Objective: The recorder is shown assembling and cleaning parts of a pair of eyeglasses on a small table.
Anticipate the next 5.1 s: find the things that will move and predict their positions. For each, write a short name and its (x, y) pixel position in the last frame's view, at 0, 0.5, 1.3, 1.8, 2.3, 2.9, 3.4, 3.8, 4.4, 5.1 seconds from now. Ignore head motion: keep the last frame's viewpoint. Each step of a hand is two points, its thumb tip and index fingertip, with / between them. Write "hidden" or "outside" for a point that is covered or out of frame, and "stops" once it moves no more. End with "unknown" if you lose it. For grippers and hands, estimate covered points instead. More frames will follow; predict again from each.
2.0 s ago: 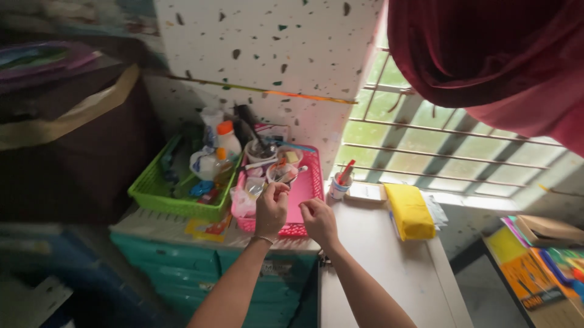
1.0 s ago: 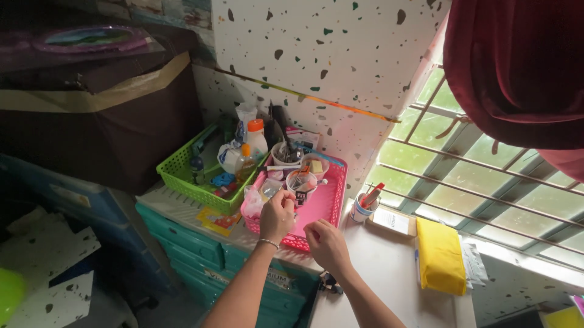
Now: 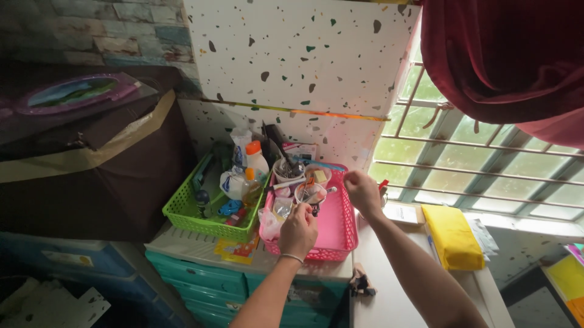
blue comb: (328, 167) (315, 161) (333, 152) (352, 207) (373, 258) (379, 267) (375, 264) (379, 261) (376, 261) (375, 268)
left hand: (310, 214)/(309, 210) (308, 210)/(307, 205) (308, 211)/(306, 208) (321, 210)/(320, 212) (370, 256)/(370, 259) (376, 263)/(375, 269) (371, 261)/(369, 268) (375, 259)/(373, 264) (347, 228)/(348, 226) (350, 228)/(348, 226)
right hand: (345, 179)/(344, 177) (335, 169)/(335, 167) (354, 163)/(354, 165) (366, 230)/(362, 231) (394, 257)/(392, 240) (397, 247)/(389, 244) (386, 249)/(382, 242) (386, 264)/(381, 262) (382, 260)/(379, 262) (387, 219)/(390, 218)

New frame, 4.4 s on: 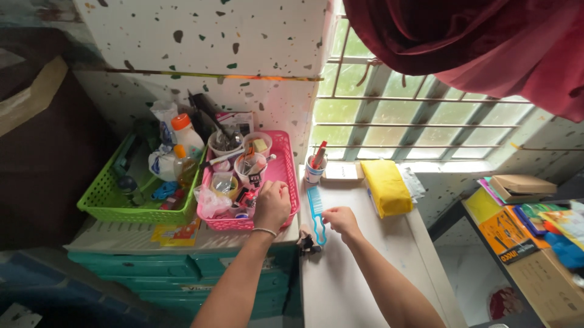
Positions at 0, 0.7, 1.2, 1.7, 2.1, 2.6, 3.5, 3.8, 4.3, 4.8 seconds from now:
white and blue cup: (314, 170) (314, 170) (311, 172) (341, 206) (344, 219) stops
red-handled pliers: (319, 154) (319, 154) (319, 154) (319, 154) (319, 154) (353, 204) (405, 217) (403, 244) (409, 246) (420, 245)
left hand: (284, 189)/(285, 187) (286, 188)/(285, 187) (286, 188)/(284, 187) (291, 191)/(289, 187) (294, 192)/(290, 187) (294, 192)/(290, 187) (296, 191)/(290, 185) (298, 191)/(293, 187) (293, 189)/(286, 189) (323, 216)/(319, 203)
right hand: (322, 213)/(321, 216) (322, 175)/(326, 173) (318, 172)/(317, 169) (349, 211)/(348, 205) (354, 224)/(351, 217) (357, 203)/(368, 188) (408, 228)/(427, 218) (407, 250)/(423, 243) (401, 263)/(412, 241) (409, 254)/(418, 242)

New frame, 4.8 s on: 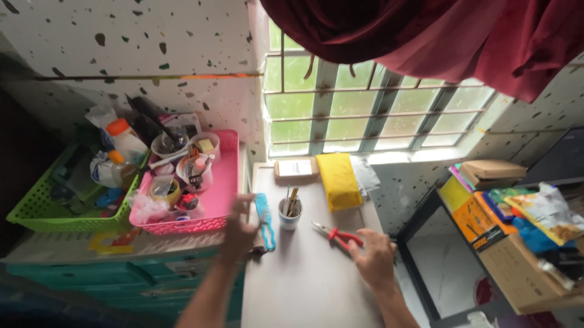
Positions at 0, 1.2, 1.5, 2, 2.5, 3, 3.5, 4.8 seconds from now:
white and blue cup: (289, 215) (303, 234) (307, 233) (305, 235) (305, 236) stops
red-handled pliers: (337, 235) (318, 222) stops
yellow and black screwdriver: (293, 198) (293, 198) (293, 198) (351, 207) (356, 240) hidden hidden (357, 242)
wire-framed eyeglasses: hidden (305, 227) (305, 227) (305, 227) (305, 227) (305, 227) (307, 240) (306, 236)
left hand: (257, 210)/(253, 197) (314, 249)/(296, 220) (315, 248)/(298, 219) (313, 252)/(297, 222) (314, 252)/(297, 224) (315, 252)/(298, 223) (310, 258)/(302, 227) (308, 256)/(297, 226)
right hand: (349, 244)/(358, 231) (347, 241)/(351, 231) (327, 205)/(330, 201) (366, 206)/(368, 205) (363, 248)/(367, 247) (326, 234)/(329, 221) (318, 242)/(319, 238) (335, 234)/(336, 226)

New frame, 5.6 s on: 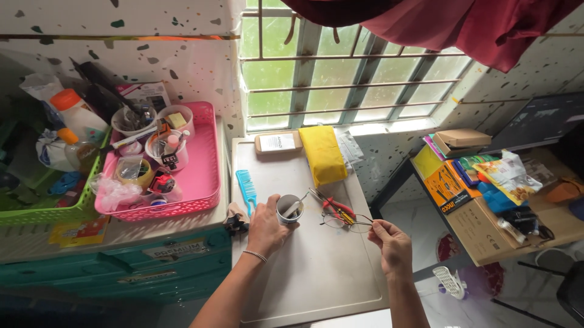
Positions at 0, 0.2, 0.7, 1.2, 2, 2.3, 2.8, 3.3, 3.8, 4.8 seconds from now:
white and blue cup: (289, 210) (288, 209) (289, 209) (290, 210) (294, 210) (304, 213) (302, 213) (304, 213) (303, 212) (305, 220)
wire-framed eyeglasses: (347, 221) (350, 223) (347, 237) stops
thin silver nail file: (293, 208) (293, 208) (293, 208) (293, 208) (293, 208) (293, 208) (293, 208) (293, 208) (293, 208) (309, 219)
left hand: (297, 226)/(279, 197) (297, 226)/(279, 197) (298, 225)/(279, 197) (298, 227)/(278, 197) (299, 226)/(284, 197) (310, 231)/(296, 203) (311, 229)/(294, 202) (310, 231)/(295, 203) (309, 230)/(293, 201) (307, 233)/(298, 205)
right hand: (377, 223)/(373, 221) (377, 224)/(374, 223) (371, 230)/(368, 232) (370, 217)/(372, 215) (350, 191)/(346, 190) (315, 215)/(315, 214) (308, 223)/(309, 222) (364, 180)/(362, 180) (376, 201)/(374, 197) (321, 229)/(325, 216)

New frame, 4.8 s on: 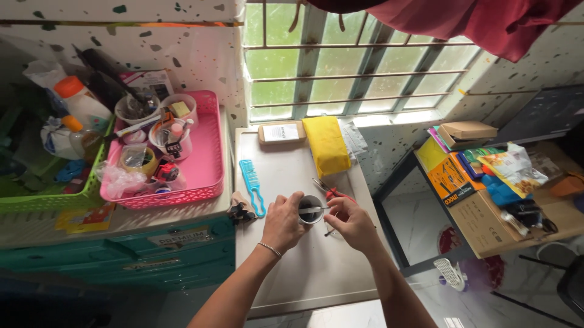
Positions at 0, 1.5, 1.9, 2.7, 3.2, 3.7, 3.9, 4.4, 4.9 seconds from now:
white and blue cup: (309, 210) (307, 207) (305, 205) (310, 209) (312, 219) (314, 222) (313, 221) (315, 221) (320, 221)
thin silver nail file: (314, 210) (361, 168) (354, 157) (360, 199) stops
left hand: (311, 223)/(302, 196) (311, 223)/(297, 196) (312, 223)/(294, 194) (313, 224)/(299, 195) (310, 231)/(308, 203) (310, 233)/(311, 205) (310, 232)/(310, 202) (312, 233)/(313, 205) (316, 233)/(319, 206)
right hand: (325, 220)/(329, 206) (369, 157)/(368, 155) (371, 159)/(371, 156) (374, 203)/(375, 202) (337, 214)/(336, 208) (342, 230)/(340, 226) stops

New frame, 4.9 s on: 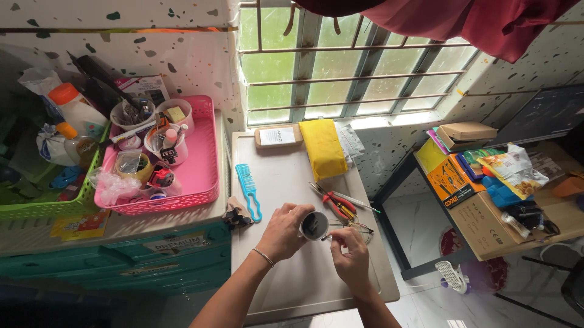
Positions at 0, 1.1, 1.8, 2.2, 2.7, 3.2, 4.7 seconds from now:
right hand: (334, 238)/(333, 234) (331, 233)/(314, 229) (334, 215)/(329, 210) (335, 212)/(335, 200) (336, 220)/(335, 214) (337, 223)/(338, 216) (322, 235)/(313, 229)

